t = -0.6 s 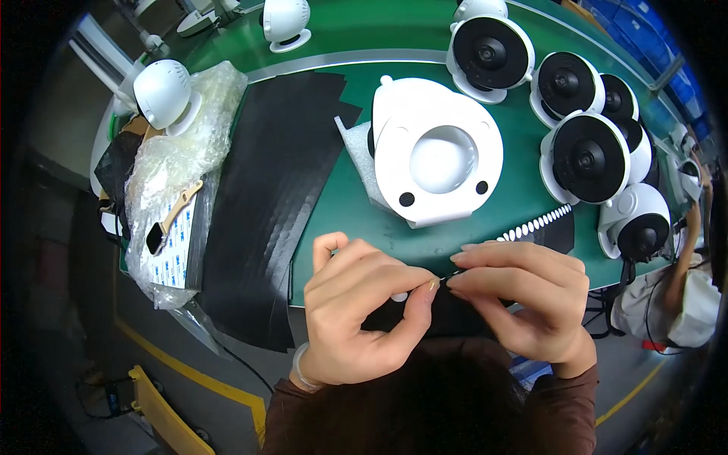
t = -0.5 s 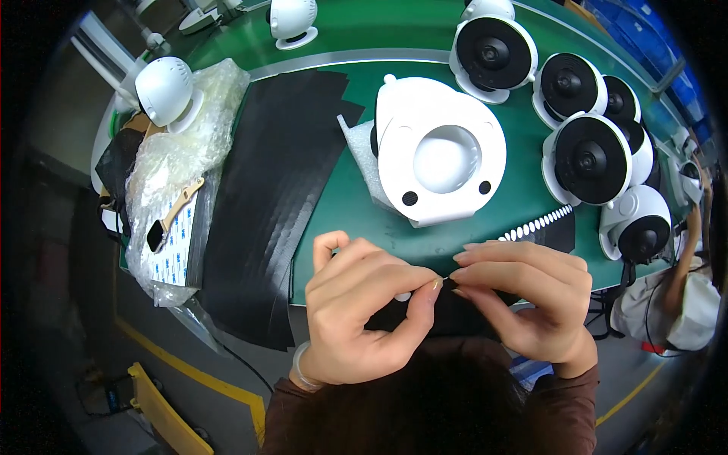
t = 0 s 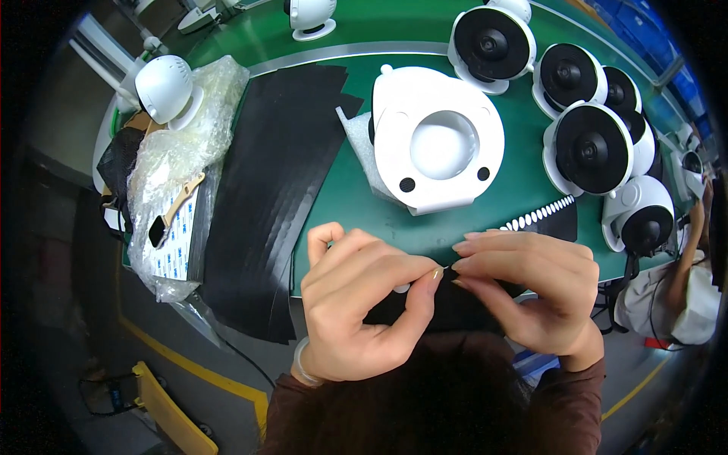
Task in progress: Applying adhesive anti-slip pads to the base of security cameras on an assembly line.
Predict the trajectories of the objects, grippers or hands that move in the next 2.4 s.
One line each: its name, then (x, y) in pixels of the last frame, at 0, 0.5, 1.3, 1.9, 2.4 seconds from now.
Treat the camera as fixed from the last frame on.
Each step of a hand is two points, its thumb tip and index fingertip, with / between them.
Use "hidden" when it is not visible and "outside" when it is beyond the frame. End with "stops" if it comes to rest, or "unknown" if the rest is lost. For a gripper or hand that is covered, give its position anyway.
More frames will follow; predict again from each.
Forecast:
black adhesive pad sheet with white dots: (457, 301) (452, 273) (489, 236) (488, 238) (454, 273)
small round black anti-slip pad: (450, 273) (470, 217) (491, 130) (483, 130) (483, 130)
left hand: (418, 275)/(424, 276) (404, 258)/(408, 254) (405, 263)/(412, 248) (397, 270)/(404, 255) (408, 266)/(419, 256)
right hand: (469, 279)/(471, 262) (500, 261)/(502, 253) (499, 120)/(500, 117) (514, 102)/(509, 70) (472, 260)/(474, 242)

